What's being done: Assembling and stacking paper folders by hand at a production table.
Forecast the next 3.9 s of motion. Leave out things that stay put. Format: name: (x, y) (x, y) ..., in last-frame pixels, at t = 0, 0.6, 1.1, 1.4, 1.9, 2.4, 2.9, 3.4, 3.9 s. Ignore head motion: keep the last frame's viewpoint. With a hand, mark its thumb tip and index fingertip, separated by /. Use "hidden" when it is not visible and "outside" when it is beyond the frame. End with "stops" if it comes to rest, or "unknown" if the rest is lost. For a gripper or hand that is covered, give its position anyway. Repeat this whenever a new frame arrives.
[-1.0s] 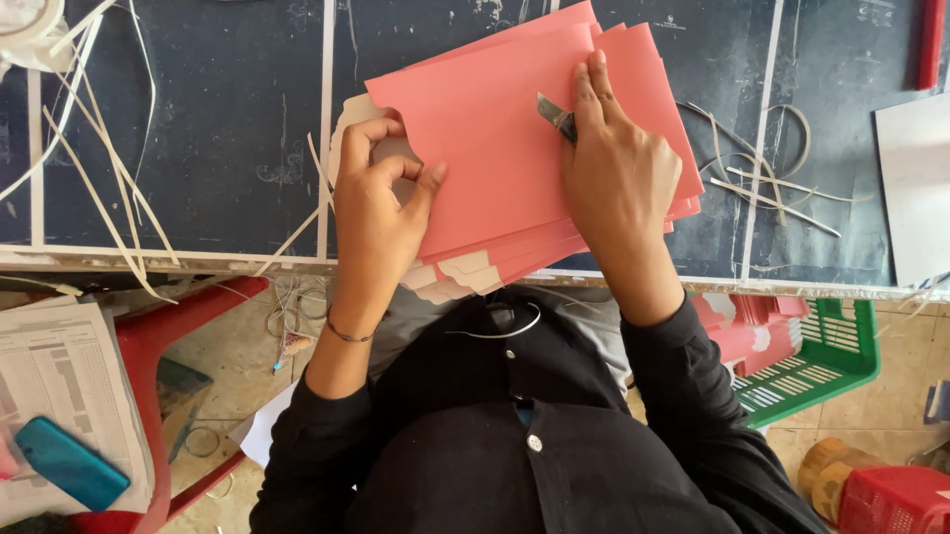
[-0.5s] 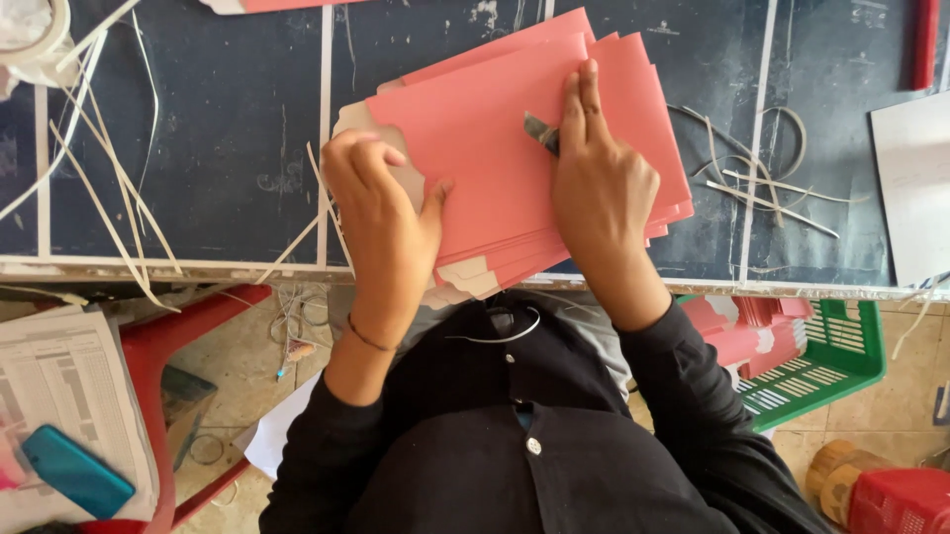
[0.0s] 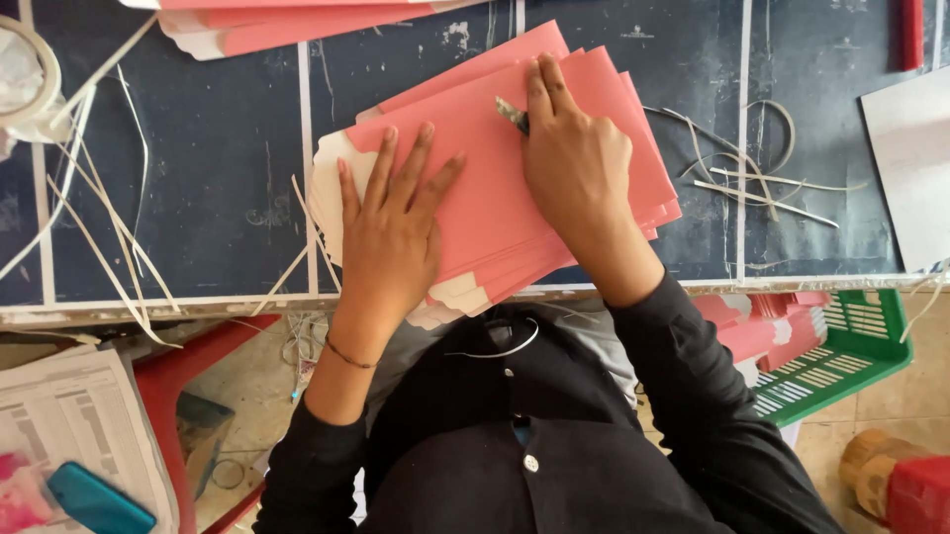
small metal cutter blade: (514, 116) (503, 184) (506, 179) stops
left hand: (421, 212)/(463, 153) (420, 124)/(423, 109) (336, 15)/outside (345, 20)/(319, 8) (342, 16)/(311, 19) outside outside outside outside
right hand: (553, 125)/(547, 63) (499, 201)/(500, 132) (504, 185)/(510, 127) stops

